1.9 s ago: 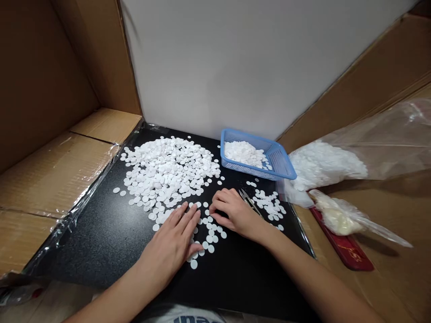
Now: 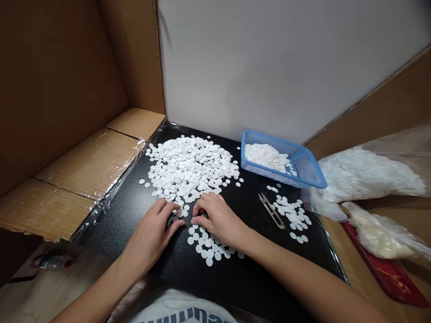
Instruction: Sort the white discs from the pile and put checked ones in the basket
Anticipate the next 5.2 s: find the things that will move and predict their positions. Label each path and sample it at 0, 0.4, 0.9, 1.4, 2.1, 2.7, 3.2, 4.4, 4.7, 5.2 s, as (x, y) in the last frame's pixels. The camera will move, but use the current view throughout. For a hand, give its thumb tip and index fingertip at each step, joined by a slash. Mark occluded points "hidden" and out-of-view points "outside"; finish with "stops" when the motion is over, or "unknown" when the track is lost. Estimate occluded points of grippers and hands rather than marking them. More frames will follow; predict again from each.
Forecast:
white disc: hidden hidden hidden hidden hidden hidden hidden (229, 199) (281, 203) hidden
left hand: (179, 216)/(180, 213) (190, 211)/(188, 217) (182, 224)/(195, 216) (174, 241)/(185, 228) (178, 214)/(177, 220) (182, 215)/(181, 220) (189, 220)/(186, 222) (172, 225)/(175, 225) (176, 225)/(174, 230) (168, 233)/(172, 237)
right hand: (191, 220)/(194, 218) (214, 198)/(214, 205) (207, 199)/(200, 201) (196, 213)/(197, 215) (190, 214)/(189, 217) (197, 211)/(194, 215) (213, 204)/(207, 207) (231, 198)/(234, 203) (281, 197)/(285, 206) (227, 207)/(226, 208)

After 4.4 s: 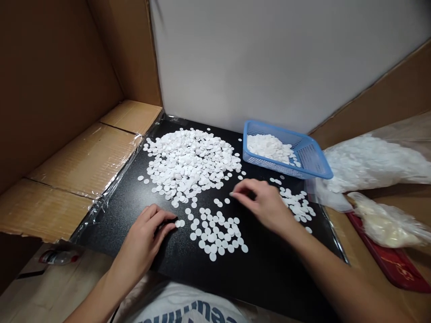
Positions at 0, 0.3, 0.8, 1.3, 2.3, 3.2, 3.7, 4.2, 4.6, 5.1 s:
white disc: (232, 194) (285, 196) hidden hidden hidden hidden hidden hidden hidden hidden
small batch of white discs: (217, 233) (217, 233) (217, 233) (217, 233) (217, 234) (227, 241) (217, 235) stops
left hand: (173, 222)/(176, 222) (178, 222)/(175, 227) (170, 230)/(174, 234) (181, 237)/(189, 221) (209, 256)/(207, 217) (228, 283)/(241, 232) (201, 220)/(202, 187) (205, 234)/(214, 201) (202, 203)/(209, 187) (207, 198)/(215, 196)
right hand: (233, 193)/(236, 197) (285, 190)/(288, 198) (230, 201)/(228, 203) (212, 203)/(217, 211) (213, 205)/(209, 208) (252, 191)/(246, 192) (208, 192)/(198, 187) (231, 197)/(221, 194) (224, 199)/(218, 199) (230, 197)/(226, 197)

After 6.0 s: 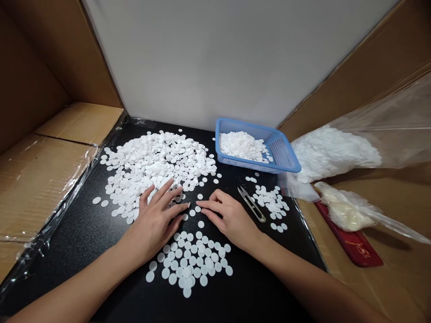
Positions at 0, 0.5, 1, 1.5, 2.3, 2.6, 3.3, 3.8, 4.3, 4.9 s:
metal thread snips: (252, 205) (252, 205) (252, 205) (249, 200) (245, 193) (241, 197) (225, 211) (223, 211) (223, 213) (228, 207)
white disc: hidden hidden hidden hidden (213, 202) (216, 203) (216, 207) (216, 211) (216, 212) (213, 208)
left hand: (180, 212)/(189, 207) (170, 205)/(182, 199) (163, 205)/(173, 206) (178, 213)/(179, 215) (221, 204)/(212, 201) (223, 204)/(220, 197) (223, 207)/(220, 207) (223, 211)/(219, 210) (224, 212)/(221, 212) (223, 207)/(215, 211)
right hand: (204, 208)/(196, 205) (204, 217)/(201, 222) (201, 198)/(200, 200) (210, 203)/(208, 206) (244, 194)/(244, 191) (252, 191)/(242, 183) (230, 214)/(218, 193) (230, 215)/(217, 197) (230, 216)/(217, 198) (232, 211)/(221, 193)

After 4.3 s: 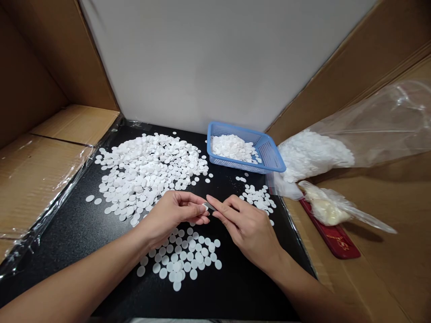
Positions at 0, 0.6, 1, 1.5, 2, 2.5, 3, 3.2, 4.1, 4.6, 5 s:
metal thread snips: (211, 208) (216, 203) (211, 207) (211, 206) (216, 202) hidden hidden hidden (238, 209) stops
left hand: (212, 207)/(209, 208) (211, 202)/(204, 206) (211, 202)/(206, 206) (213, 204)/(210, 208) (214, 210)/(213, 207) (213, 222)/(211, 221) (215, 212)/(204, 213) (186, 185)/(182, 200) (150, 230)/(152, 231) (146, 246)/(149, 251) (127, 231)/(132, 232)
right hand: (218, 211)/(206, 195) (220, 206)/(210, 190) (216, 210)/(206, 193) (217, 211)/(205, 194) (222, 203)/(212, 190) (220, 198)/(217, 196) (203, 217)/(204, 204) (226, 198)/(224, 202) (180, 214)/(177, 214) (180, 229)/(180, 231) (146, 229)/(147, 229)

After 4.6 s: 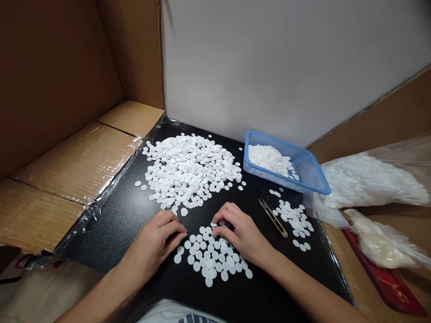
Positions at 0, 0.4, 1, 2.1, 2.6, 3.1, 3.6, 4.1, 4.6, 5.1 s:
left hand: (185, 231)/(186, 236) (170, 213)/(173, 216) (176, 215)/(181, 217) (177, 217)/(177, 222) (171, 240)/(172, 248) (170, 222)/(175, 225) (230, 252)/(213, 251) (215, 232)/(205, 255) unknown
right hand: (214, 224)/(215, 225) (184, 215)/(184, 216) (211, 210)/(217, 216) (198, 219)/(199, 223) (188, 217)/(187, 220) (267, 212)/(270, 214) (225, 235)/(230, 236) (221, 237)/(229, 240) (206, 215)/(199, 219) (179, 208)/(179, 215)

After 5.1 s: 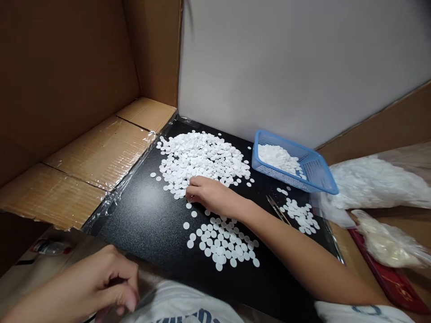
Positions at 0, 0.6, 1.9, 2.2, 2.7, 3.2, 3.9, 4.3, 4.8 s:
right hand: (191, 197)/(191, 204) (218, 201)/(218, 205) (224, 196)/(229, 203) (229, 194)/(229, 198) (237, 191)/(232, 194) (221, 199)/(222, 200) (230, 201)/(234, 204) (226, 196)/(220, 198) (220, 190)/(214, 191)

